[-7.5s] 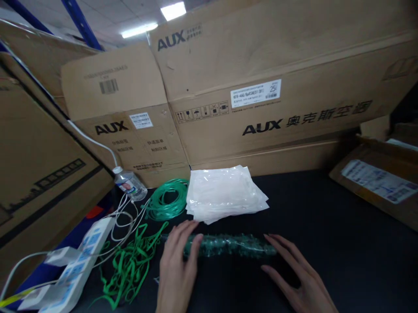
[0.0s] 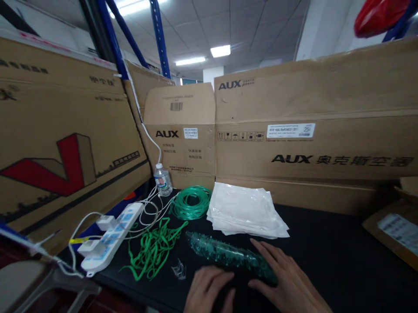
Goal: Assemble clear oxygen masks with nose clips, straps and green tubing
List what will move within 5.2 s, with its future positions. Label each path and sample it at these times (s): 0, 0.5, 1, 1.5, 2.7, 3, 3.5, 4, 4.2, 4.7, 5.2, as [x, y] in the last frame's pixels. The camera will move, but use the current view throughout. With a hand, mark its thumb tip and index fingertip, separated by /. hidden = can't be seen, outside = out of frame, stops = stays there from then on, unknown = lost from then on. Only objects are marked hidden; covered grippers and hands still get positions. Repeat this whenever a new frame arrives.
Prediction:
stack of clear green oxygen masks: [212, 249] [208, 246] [229, 248] [221, 244] [221, 244] [221, 244] [221, 244] [221, 244] [221, 244] [221, 244] [217, 244]
stack of clear green oxygen masks: [253, 264] [246, 261] [227, 283] [219, 277] [229, 276] [228, 276] [227, 275] [228, 276] [229, 277] [229, 279] [206, 268]
right hand: [255, 278]/[251, 242] [251, 268]/[243, 247] [241, 291]/[229, 272] [231, 291]/[231, 258] [247, 308]/[245, 278] [247, 306]/[244, 278] [249, 305]/[245, 275] [249, 304]/[245, 276] [249, 302]/[245, 278] [257, 294]/[253, 273] [240, 257]/[236, 241]

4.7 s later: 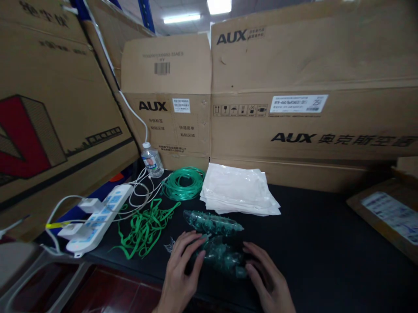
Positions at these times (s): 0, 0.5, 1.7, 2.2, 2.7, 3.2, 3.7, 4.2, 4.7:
stack of clear green oxygen masks: [214, 223] [210, 224] [219, 224] [232, 230] [232, 240] stops
stack of clear green oxygen masks: [222, 258] [199, 247] [224, 253] stops
clear green oxygen mask: hidden hidden [247, 223] [248, 239] [249, 258] [251, 282] [244, 281] [254, 245] [256, 224]
metal nose clip: hidden hidden hidden hidden hidden hidden [182, 228] [245, 233] [247, 216]
left hand: [199, 254]/[205, 243] [238, 265]/[241, 260] [204, 216]/[207, 210] [220, 222]/[222, 215] [176, 258]/[185, 243] [174, 251]/[183, 245] [182, 234]/[187, 223] [250, 239]/[250, 231] [250, 221]/[252, 214]
right hand: [247, 265]/[244, 247] [232, 234]/[229, 219] [251, 226]/[244, 223] unknown

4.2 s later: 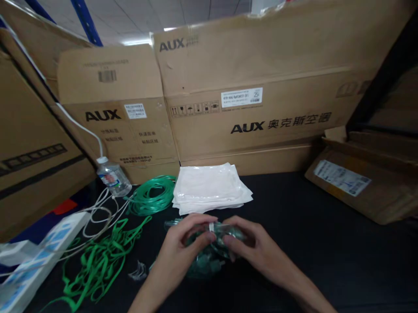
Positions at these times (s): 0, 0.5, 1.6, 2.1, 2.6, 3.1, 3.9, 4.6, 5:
clear green oxygen mask: [222, 237] [226, 216] [227, 221] [227, 217] [223, 215] [226, 223] [223, 223] [220, 223] [218, 221]
metal nose clip: [212, 227] [217, 209] [218, 220] [216, 212] [215, 208] [219, 214] [221, 216] stops
left hand: [216, 232]/[218, 223] [220, 214]/[222, 207] [218, 217]/[220, 212] [217, 214]/[211, 215] [217, 211]/[215, 215] [217, 216]/[218, 219] [219, 214]/[222, 209] [218, 215]/[216, 210] [217, 216]/[215, 209]
right hand: [221, 239]/[220, 238] [222, 221]/[224, 215] [220, 226]/[220, 222] [222, 225]/[221, 212] [222, 228]/[220, 209] [226, 216]/[218, 211] [226, 215]/[223, 218] [221, 223]/[226, 225] [222, 219]/[224, 227]

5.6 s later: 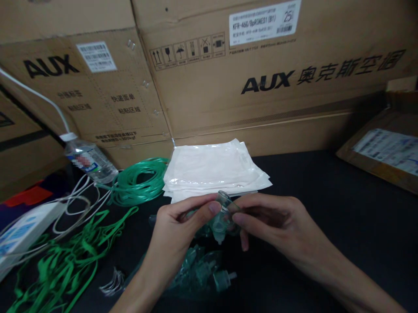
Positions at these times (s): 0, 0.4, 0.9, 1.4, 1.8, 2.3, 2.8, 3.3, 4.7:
clear green oxygen mask: [223, 218] [228, 208] [230, 206] [227, 206] [230, 210] [229, 206] [232, 207] [229, 203] [226, 205]
metal nose clip: [225, 209] [225, 206] [225, 202] [220, 198] [222, 198] [220, 195] [222, 195] [221, 193] [218, 195]
left hand: [218, 204]/[217, 196] [222, 203]/[217, 194] [221, 199]/[214, 191] [218, 197]/[218, 197] [218, 198]/[219, 198] [218, 197]/[218, 194] stops
right hand: [230, 221]/[226, 218] [227, 217]/[221, 192] [226, 213]/[225, 180] [221, 207]/[218, 184] [224, 207]/[214, 195] [223, 206]/[216, 187] [224, 204]/[216, 189] [224, 203]/[215, 181] [222, 206]/[212, 192]

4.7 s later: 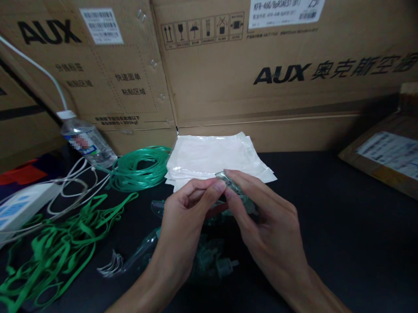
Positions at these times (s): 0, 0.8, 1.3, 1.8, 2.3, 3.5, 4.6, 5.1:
clear green oxygen mask: [236, 192] [240, 193] [237, 190] [240, 193] [241, 191] [230, 194] [227, 197] [230, 195]
metal nose clip: [227, 182] [230, 183] [230, 182] [234, 186] [233, 185] [228, 183] [231, 190] [235, 193]
left hand: [226, 181]/[226, 186] [230, 183]/[227, 185] [227, 181]/[227, 183] [232, 186]/[229, 184] [229, 184]/[226, 183] [225, 179]/[220, 181] [229, 186]/[223, 188] [233, 187]/[227, 188]
right hand: [231, 193]/[221, 178] [235, 193]/[226, 178] [232, 190]/[223, 174] [232, 193]/[235, 181] [233, 193]/[232, 179] [232, 191]/[236, 181] [231, 198]/[232, 186] [234, 202]/[231, 192]

